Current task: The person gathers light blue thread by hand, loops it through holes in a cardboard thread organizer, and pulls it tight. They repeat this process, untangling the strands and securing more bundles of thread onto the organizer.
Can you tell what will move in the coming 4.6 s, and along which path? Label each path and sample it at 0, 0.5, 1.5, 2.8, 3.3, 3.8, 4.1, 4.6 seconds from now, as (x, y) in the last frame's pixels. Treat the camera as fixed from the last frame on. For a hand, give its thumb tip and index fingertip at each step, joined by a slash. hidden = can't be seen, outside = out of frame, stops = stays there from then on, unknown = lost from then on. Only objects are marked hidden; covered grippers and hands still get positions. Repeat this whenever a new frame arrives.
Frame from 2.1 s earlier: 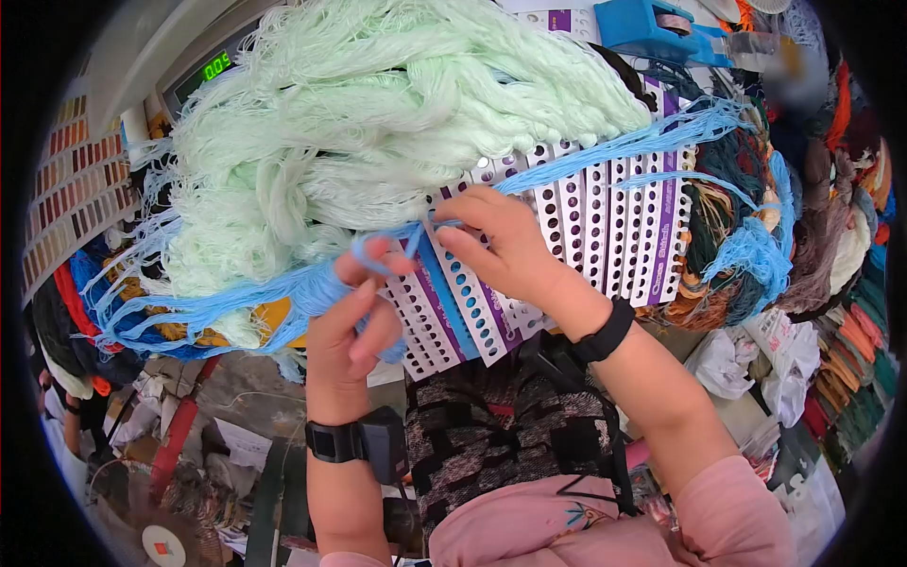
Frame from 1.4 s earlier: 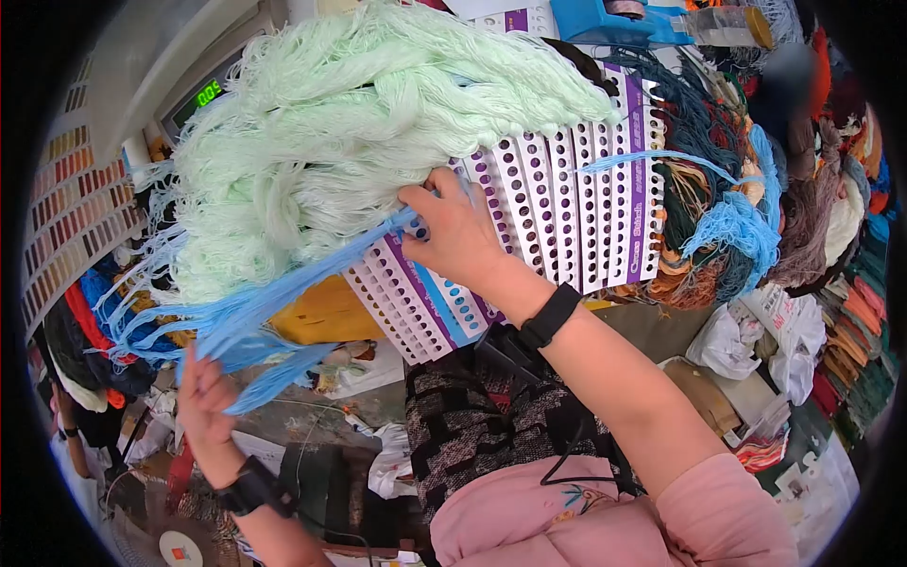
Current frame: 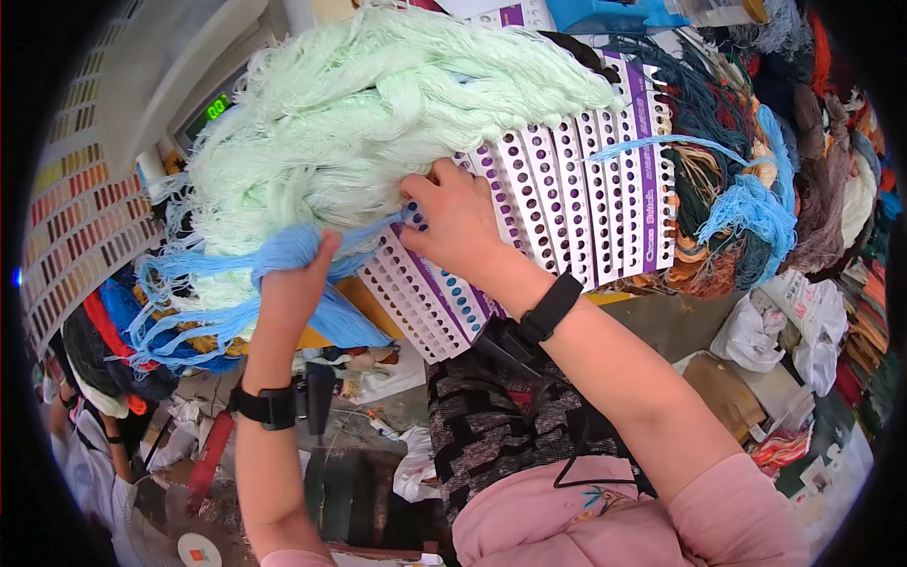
large light blue thread bunch: (288, 255) (334, 486) outside outside outside outside outside outside
light blue thread bundle: (269, 276) (255, 302) stops
white and purple perforated thread organizer cards: (517, 220) (534, 246) stops
left hand: (322, 240)/(322, 235) (278, 482)/(338, 407) outside outside outside outside outside outside
right hand: (416, 231)/(414, 196) (366, 479)/(368, 471) outside unknown

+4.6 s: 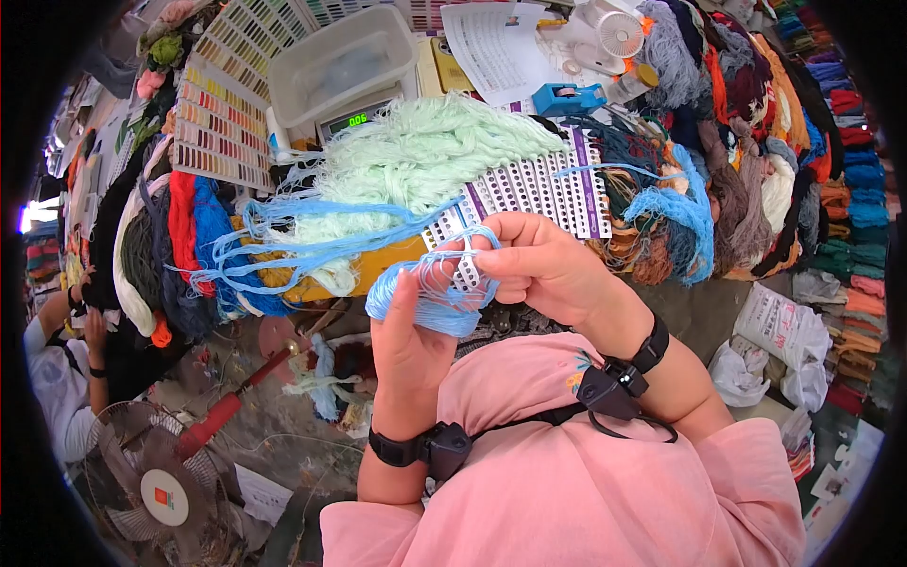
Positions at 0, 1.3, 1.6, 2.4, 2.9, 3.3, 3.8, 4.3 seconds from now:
large light blue thread bunch: (425, 298) (441, 299) (439, 297) (338, 370) (446, 200) (445, 197) (434, 192) (457, 193)
light blue thread bundle: hidden hidden (498, 271) (683, 151) (555, 147) (550, 163) stops
left hand: (404, 273)/(435, 252) (422, 262)/(457, 237) (439, 268)/(459, 298) (230, 350)/(233, 339) (483, 193)/(481, 196) (473, 191)/(477, 191) (455, 192)/(455, 192) (486, 188)/(487, 188)
right hand: (487, 251)/(471, 249) (463, 285)/(447, 272) (533, 279)/(532, 295) (747, 113)/(744, 113) (495, 182)/(494, 175) (485, 206)/(482, 182) (492, 195)/(487, 178) (496, 189)/(491, 177)

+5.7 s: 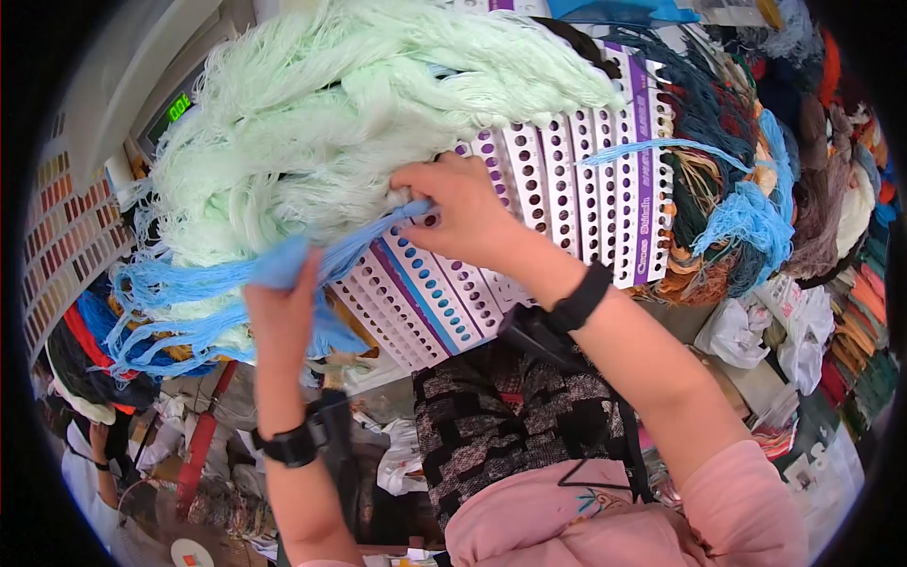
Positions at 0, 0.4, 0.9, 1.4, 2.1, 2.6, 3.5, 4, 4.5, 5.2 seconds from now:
large light blue thread bunch: (283, 266) (262, 468) outside hidden hidden hidden hidden hidden hidden hidden
light blue thread bundle: (262, 272) (242, 268) stops
white and purple perforated thread organizer cards: (503, 220) (513, 226) (522, 248) stops
left hand: (306, 255)/(303, 253) (192, 454)/(209, 418) outside unknown
right hand: (419, 220)/(402, 189) (420, 265)/(398, 213) outside unknown

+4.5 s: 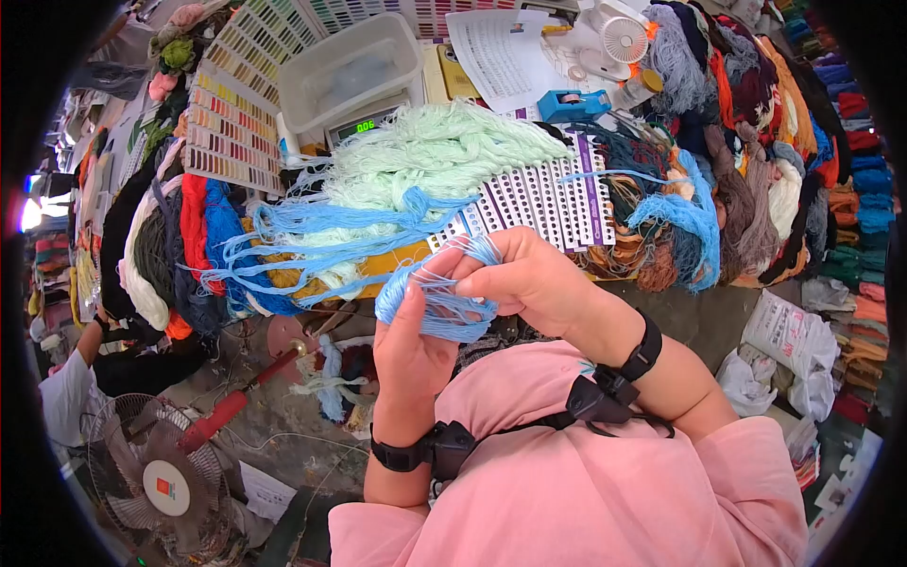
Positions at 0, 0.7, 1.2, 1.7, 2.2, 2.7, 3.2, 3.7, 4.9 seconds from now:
large light blue thread bunch: (432, 305) (423, 291) (449, 258) (348, 330) (417, 216) (461, 198) (464, 190) (463, 186) (402, 241)
light blue thread bundle: hidden (484, 240) (513, 273) (581, 193) (601, 144) (576, 167) (575, 169) (566, 174) (415, 222)
left hand: (407, 282)/(445, 250) (415, 276)/(428, 248) (469, 253)/(479, 271) (290, 367)/(289, 367) (443, 207)/(448, 210) (490, 196)/(492, 195) (487, 189)/(486, 188) (474, 189)/(479, 186) (364, 203)/(372, 209)
right hand: (465, 286)/(459, 286) (465, 269)/(459, 266) (531, 268)/(537, 276) (679, 141)/(678, 144) (549, 159)/(546, 159) (501, 202)/(499, 181) (505, 195)/(502, 180) (504, 195)/(501, 178) (502, 190)/(497, 185)

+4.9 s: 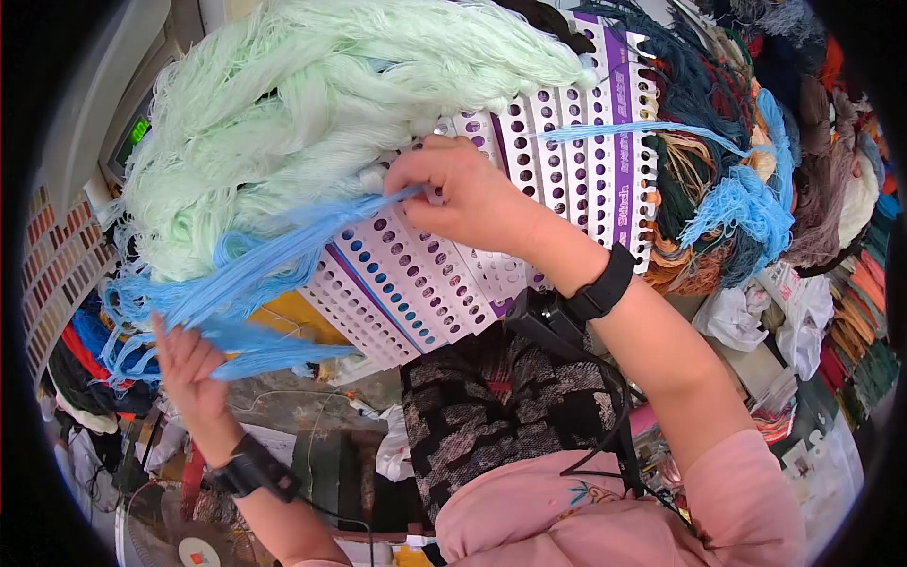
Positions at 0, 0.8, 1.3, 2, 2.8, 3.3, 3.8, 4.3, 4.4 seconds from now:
large light blue thread bunch: (248, 354) (277, 324) (267, 552) outside outside hidden hidden hidden hidden
light blue thread bundle: (276, 251) (290, 262) (192, 253) stops
left hand: (164, 322)/(175, 340) (247, 273)/(259, 270) (222, 543)/(236, 514) unknown
right hand: (408, 203)/(393, 190) (399, 202)/(379, 168) (354, 358)/(344, 331) outside unknown

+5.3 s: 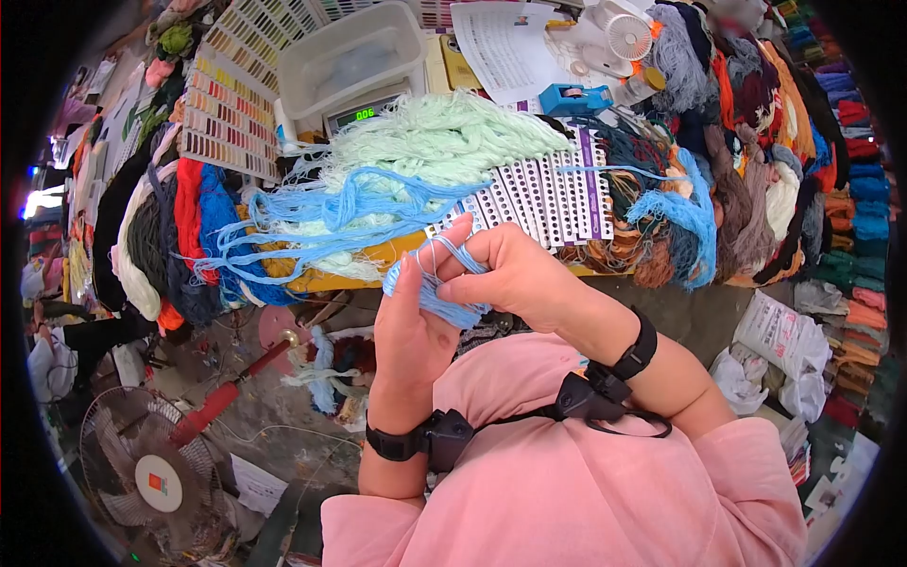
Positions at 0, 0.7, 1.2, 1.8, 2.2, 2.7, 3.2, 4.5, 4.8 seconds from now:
large light blue thread bunch: (432, 292) (435, 291) (445, 282) (350, 361) (434, 195) (472, 183) (471, 172) (470, 196) (380, 242)
light blue thread bundle: hidden (457, 252) (501, 283) (643, 233) (615, 132) (582, 149) (579, 148) (529, 183) (442, 187)
white and purple perforated thread organizer cards: (527, 198) (527, 198) (527, 198) (527, 198) (527, 198) (537, 191) (538, 183) (538, 191) (531, 191)
left hand: (400, 251)/(465, 226) (391, 252)/(451, 223) (425, 252)/(444, 292) (251, 390)/(246, 397) (471, 187)/(471, 189) (506, 183)/(505, 186) (497, 174)/(496, 176) (458, 172)/(463, 178) (338, 198)/(342, 194)
right hand: (445, 292)/(433, 285) (440, 275)/(432, 276) (521, 284)/(526, 291) (748, 157)/(750, 162) (557, 159)/(558, 157) (517, 184)/(515, 167) (520, 183)/(516, 165) (513, 175)/(511, 171) (511, 180)/(506, 176)

